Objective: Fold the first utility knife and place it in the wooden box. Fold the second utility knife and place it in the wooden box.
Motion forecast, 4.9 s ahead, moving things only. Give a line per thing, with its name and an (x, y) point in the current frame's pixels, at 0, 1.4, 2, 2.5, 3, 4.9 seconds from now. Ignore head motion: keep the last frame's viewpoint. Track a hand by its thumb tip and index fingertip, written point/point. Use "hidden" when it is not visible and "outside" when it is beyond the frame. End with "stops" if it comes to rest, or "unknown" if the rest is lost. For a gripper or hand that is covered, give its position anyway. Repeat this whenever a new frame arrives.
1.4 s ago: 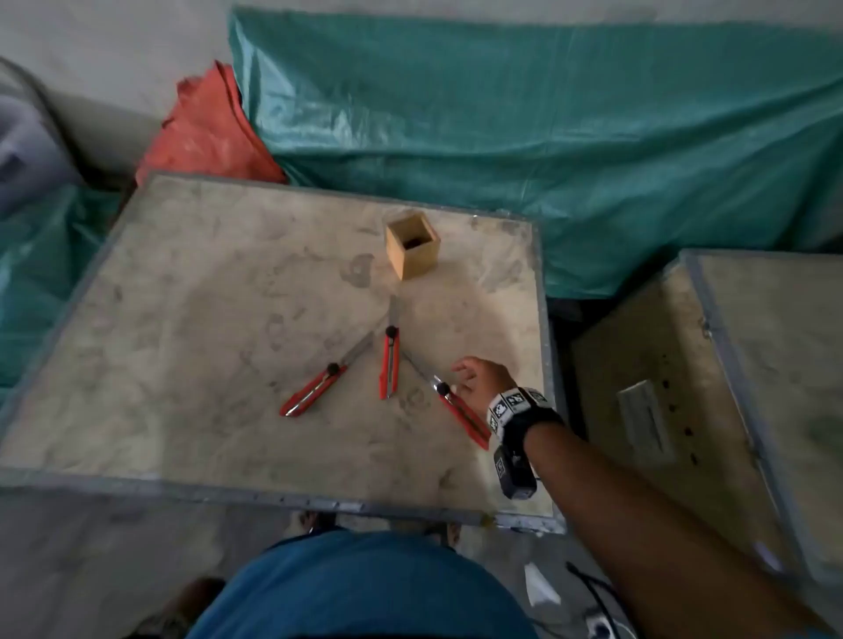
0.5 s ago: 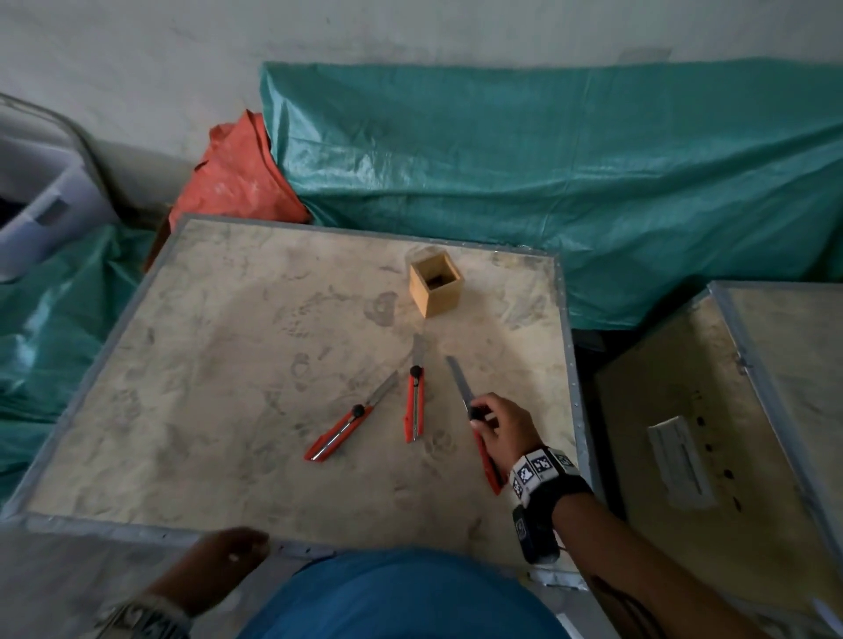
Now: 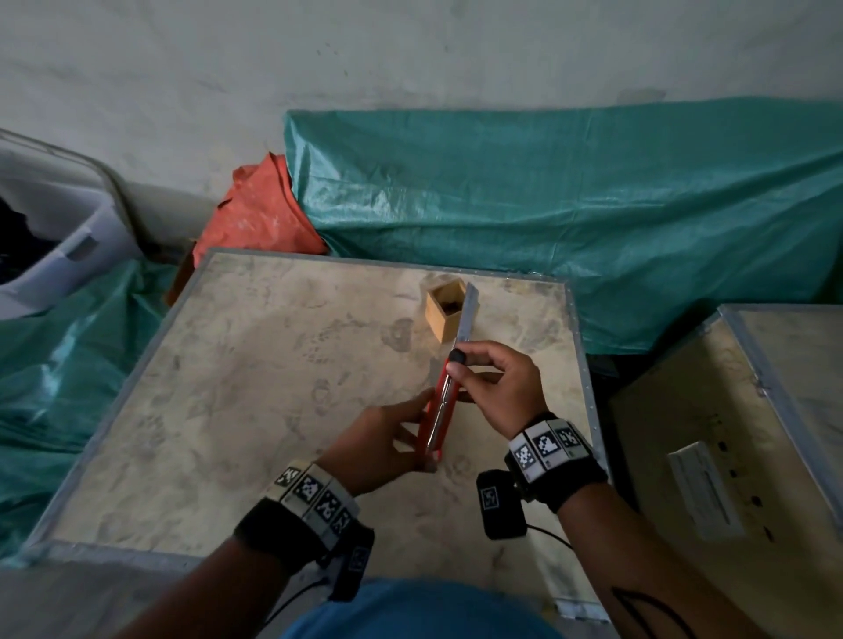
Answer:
red utility knife: (441, 402) (436, 393) (450, 378) (459, 330) hidden (460, 289)
left hand: (438, 467)/(436, 386) (425, 474)/(428, 416) (430, 452)/(441, 401) (437, 413)/(429, 368) unknown
right hand: (453, 367)/(458, 351) (428, 435)/(434, 417) (438, 407)/(448, 395) (465, 341)/(457, 317) unknown

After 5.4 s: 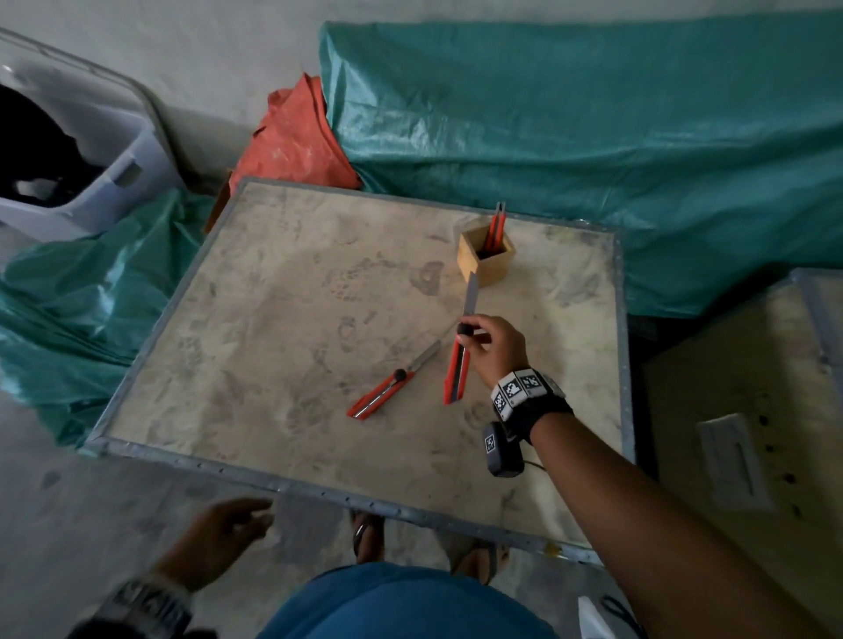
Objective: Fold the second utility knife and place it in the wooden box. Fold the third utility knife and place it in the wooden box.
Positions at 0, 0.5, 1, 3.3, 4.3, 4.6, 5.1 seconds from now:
red utility knife: hidden (484, 349) (486, 309) hidden (475, 236) stops

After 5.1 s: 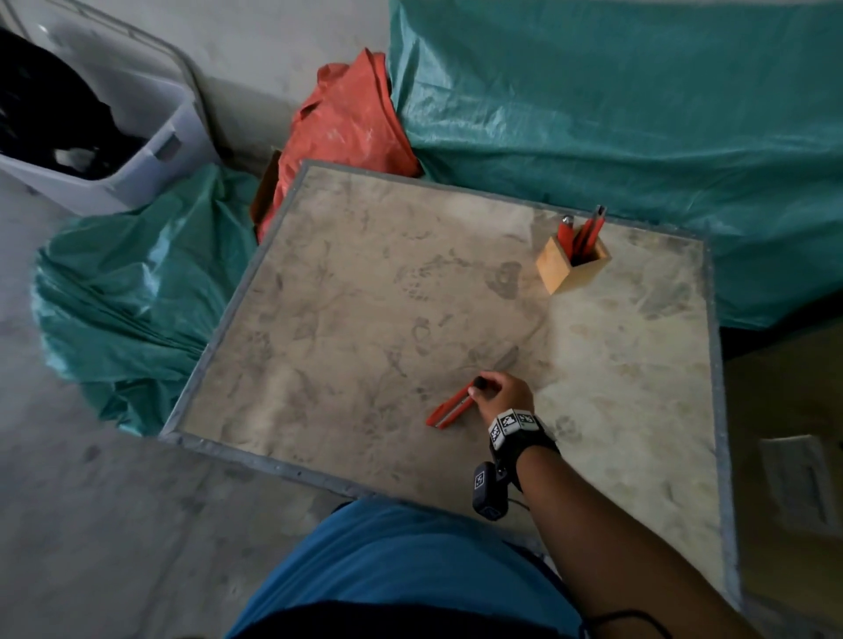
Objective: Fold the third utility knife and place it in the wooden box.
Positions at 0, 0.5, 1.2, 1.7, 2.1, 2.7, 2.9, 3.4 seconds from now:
red utility knife: (473, 396) (486, 391) (638, 357) (668, 363) (626, 307) (625, 293) (629, 290) (634, 285)

